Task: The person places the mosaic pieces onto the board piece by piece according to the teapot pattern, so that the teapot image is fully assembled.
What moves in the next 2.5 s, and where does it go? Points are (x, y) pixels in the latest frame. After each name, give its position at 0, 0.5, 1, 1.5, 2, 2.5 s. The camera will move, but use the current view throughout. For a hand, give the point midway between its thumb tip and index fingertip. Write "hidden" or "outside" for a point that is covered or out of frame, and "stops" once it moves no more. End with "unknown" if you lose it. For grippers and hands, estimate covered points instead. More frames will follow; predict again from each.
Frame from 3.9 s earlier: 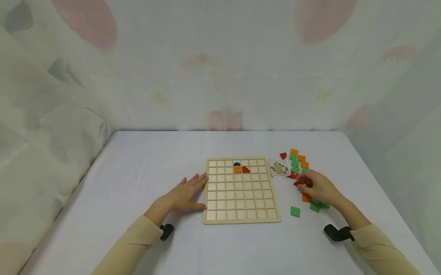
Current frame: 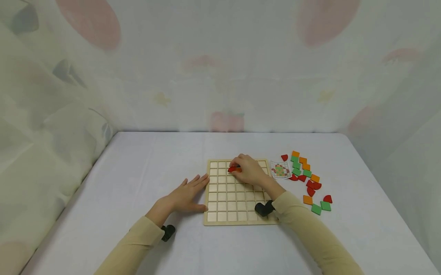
right hand: (227, 171) (226, 172) (225, 172) (225, 172) (226, 170) (240, 167)

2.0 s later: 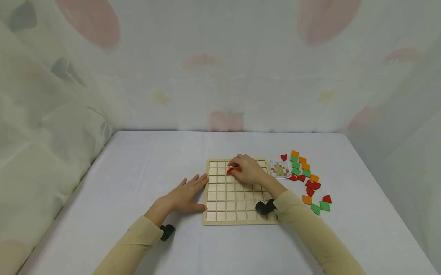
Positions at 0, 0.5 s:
right hand: (226, 170) (239, 166)

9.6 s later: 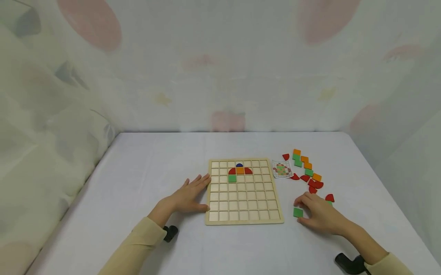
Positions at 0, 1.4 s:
green square tile: (298, 212) (279, 192)
right hand: (292, 215) (274, 195)

